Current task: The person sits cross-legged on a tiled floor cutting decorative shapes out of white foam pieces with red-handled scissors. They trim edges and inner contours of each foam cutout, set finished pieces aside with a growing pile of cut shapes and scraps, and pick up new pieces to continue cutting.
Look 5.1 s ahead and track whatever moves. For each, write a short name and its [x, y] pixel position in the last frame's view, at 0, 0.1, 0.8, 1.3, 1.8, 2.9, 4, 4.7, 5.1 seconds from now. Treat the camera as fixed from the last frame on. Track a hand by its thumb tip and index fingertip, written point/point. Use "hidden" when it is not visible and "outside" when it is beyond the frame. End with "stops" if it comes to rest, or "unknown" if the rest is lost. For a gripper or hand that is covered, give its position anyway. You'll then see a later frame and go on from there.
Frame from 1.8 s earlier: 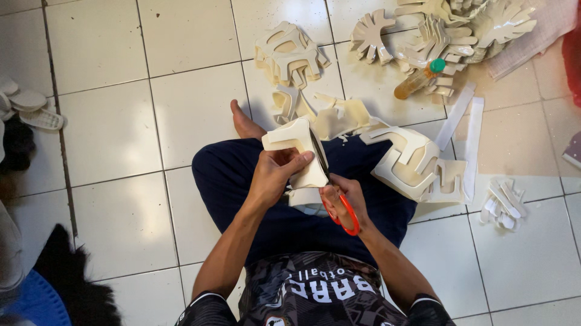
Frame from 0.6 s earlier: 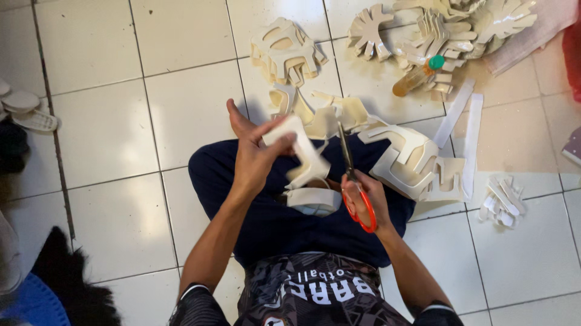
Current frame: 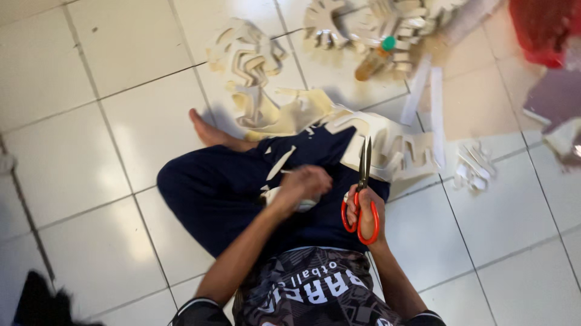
red-handled scissors: [362, 192] [369, 200] [346, 205] [325, 219] [333, 195] [341, 185] [342, 192] [328, 199] [321, 199]
long foam strip with cutout shapes: [363, 140] [363, 140] [351, 133] [358, 135] [356, 142] [358, 145] [357, 140] [349, 138] [347, 149]
white U-shaped foam piece: hidden hidden hidden hidden hidden [278, 131] [303, 146] [308, 158] [327, 169]
left hand: [323, 177]/[327, 176] [346, 187]/[352, 182] [284, 152]/[290, 145] [307, 144]/[309, 139] [318, 158]/[320, 152] [301, 152]/[299, 139] [308, 159]/[306, 139] [286, 140]/[288, 119] [304, 156]/[299, 132]
right hand: [366, 189]/[349, 195] [373, 197]/[356, 202] [347, 198]/[334, 207] [319, 216]/[315, 221] [332, 186]/[320, 190] [340, 184]/[326, 189] [337, 185]/[322, 190] [327, 189]/[310, 198] [319, 181]/[305, 191]

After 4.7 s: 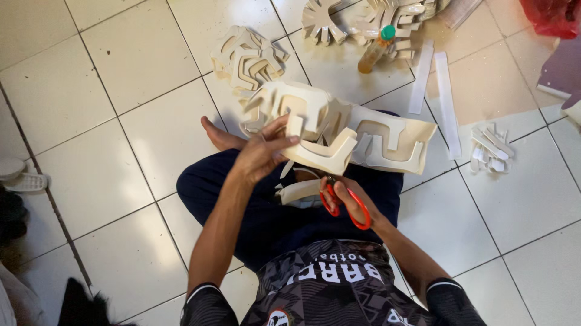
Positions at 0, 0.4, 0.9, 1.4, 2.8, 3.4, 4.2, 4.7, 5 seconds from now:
red-handled scissors: [340, 193] [334, 193] [338, 184] [341, 175] [328, 184] [329, 184] [337, 179] [376, 157] [376, 161]
long foam strip with cutout shapes: [354, 129] [350, 140] [350, 140] [350, 140] [350, 140] [350, 140] [350, 140] [350, 140] [334, 140]
white U-shaped foam piece: [318, 154] [338, 164] [305, 185] [279, 170] [264, 141] [285, 154] [284, 174] [240, 58] [244, 44]
left hand: [294, 138]/[295, 118] [314, 153]/[307, 130] [288, 165]/[287, 127] [266, 160]/[269, 138] [288, 160]/[283, 149] [290, 155]/[284, 135] [290, 157]/[290, 141] [224, 76]/[227, 79] [265, 102]/[244, 107]
right hand: [338, 182]/[323, 193] [330, 176]/[318, 187] [338, 187]/[328, 197] [338, 174]/[334, 184] [323, 185]/[316, 194] [323, 182]/[315, 192] [330, 183]/[325, 188] [380, 149]/[363, 163] [376, 155]/[363, 164]

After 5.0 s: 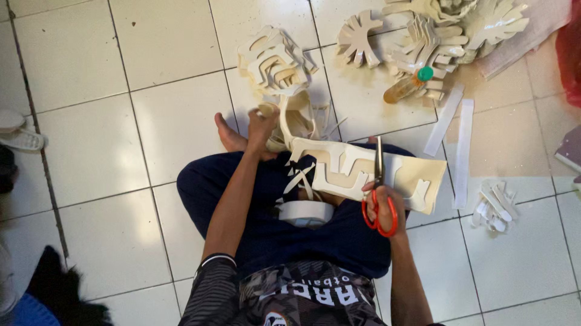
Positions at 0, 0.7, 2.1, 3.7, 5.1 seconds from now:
red-handled scissors: [379, 190] [375, 184] [322, 139] outside [316, 210]
long foam strip with cutout shapes: [345, 168] [302, 144] [268, 121] [409, 152] [417, 148]
left hand: [281, 106]/[259, 105] [148, 126]/[132, 119] [175, 107]/[151, 100] [299, 160]/[296, 145] [289, 158]/[288, 152]
right hand: [381, 185]/[365, 190] [375, 177]/[360, 183] [308, 145]/[322, 130] outside [309, 205]/[304, 210]

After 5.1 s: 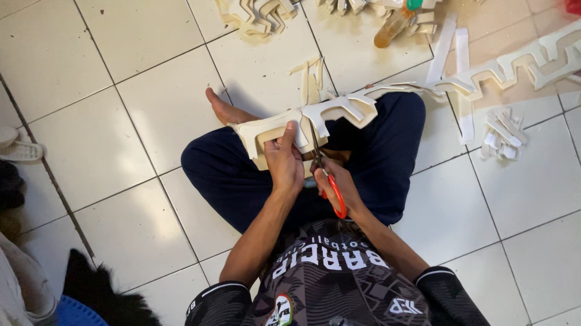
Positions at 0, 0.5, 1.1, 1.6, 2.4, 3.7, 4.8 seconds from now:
long foam strip with cutout shapes: [418, 89] [413, 89] [438, 92] stops
white U-shaped foam piece: [271, 134] [269, 134] [262, 129] [266, 119] [296, 147] [277, 134] [287, 142]
left hand: [289, 125]/[287, 120] [286, 127]/[284, 124] [290, 134]/[280, 115] [293, 134]/[288, 127] [292, 129]/[293, 120] [290, 140]/[289, 136] [282, 155]/[289, 141]
right hand: [317, 168]/[313, 175] [316, 159]/[317, 174] [321, 166]/[316, 171] [328, 174]/[321, 179] [323, 166]/[320, 170] [339, 173]/[324, 177] [342, 174]/[318, 175]

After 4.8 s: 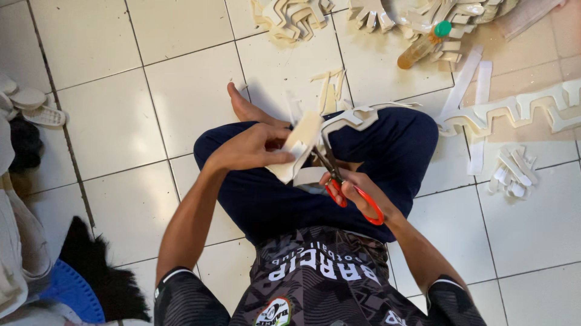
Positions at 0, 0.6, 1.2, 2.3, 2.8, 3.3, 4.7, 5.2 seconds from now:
red-handled scissors: [341, 183] [381, 161] [386, 158] [364, 160] [363, 160] [351, 157] [429, 22] [438, 34]
long foam strip with cutout shapes: [454, 122] [454, 122] [454, 122] [484, 114] [472, 114] [465, 87] [423, 91] [415, 89]
white U-shaped foam piece: [298, 147] [272, 12] [291, 18] stops
left hand: [291, 158]/[300, 146] [252, 34]/[234, 6] [283, 69]/[273, 59] [316, 59]/[325, 69] [341, 81]/[329, 49] [329, 47]/[345, 21] [292, 104]/[289, 90] [289, 96]/[285, 83]
right hand: [347, 185]/[324, 184] [386, 155]/[368, 167] [390, 153]/[372, 164] [363, 155]/[353, 163] [359, 157]/[350, 165] [344, 155]/[345, 163] [409, 24]/[433, 18] [418, 23]/[447, 21]

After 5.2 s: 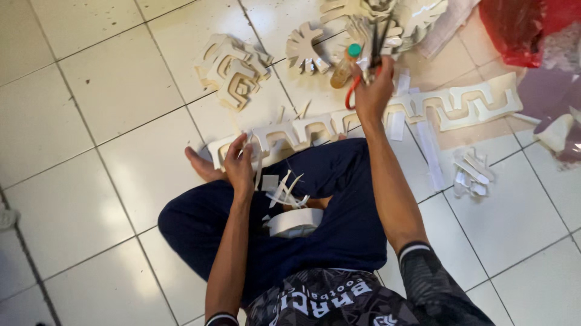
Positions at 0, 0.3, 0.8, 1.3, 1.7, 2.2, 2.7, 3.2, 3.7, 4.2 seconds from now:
red-handled scissors: [370, 65] [313, 192] [290, 195] [294, 189] [297, 193] [293, 199] [298, 205] [301, 204] [317, 194] [302, 212]
long foam strip with cutout shapes: [363, 116] [367, 117] [373, 115] [381, 114] stops
white U-shaped foam piece: hidden hidden [237, 160] [244, 169] [234, 158] [233, 170] [238, 172] [234, 172] [249, 206] [233, 158]
left hand: [250, 141]/[244, 130] [247, 141]/[239, 128] [262, 160]/[252, 145] [271, 169]/[262, 153] [260, 171]/[227, 148] [250, 170]/[238, 156] [257, 173]/[246, 158] [255, 176]/[245, 163] [268, 207]/[260, 205] [256, 183]/[239, 145]
right hand: [350, 59]/[375, 53] [303, 187]/[302, 186] [285, 191]/[280, 199] [289, 187]/[289, 201] [292, 189]/[295, 205] [288, 201]/[282, 206] [298, 206]/[289, 216] [300, 202]/[292, 214] [304, 199]/[306, 201] [297, 215]/[287, 214]

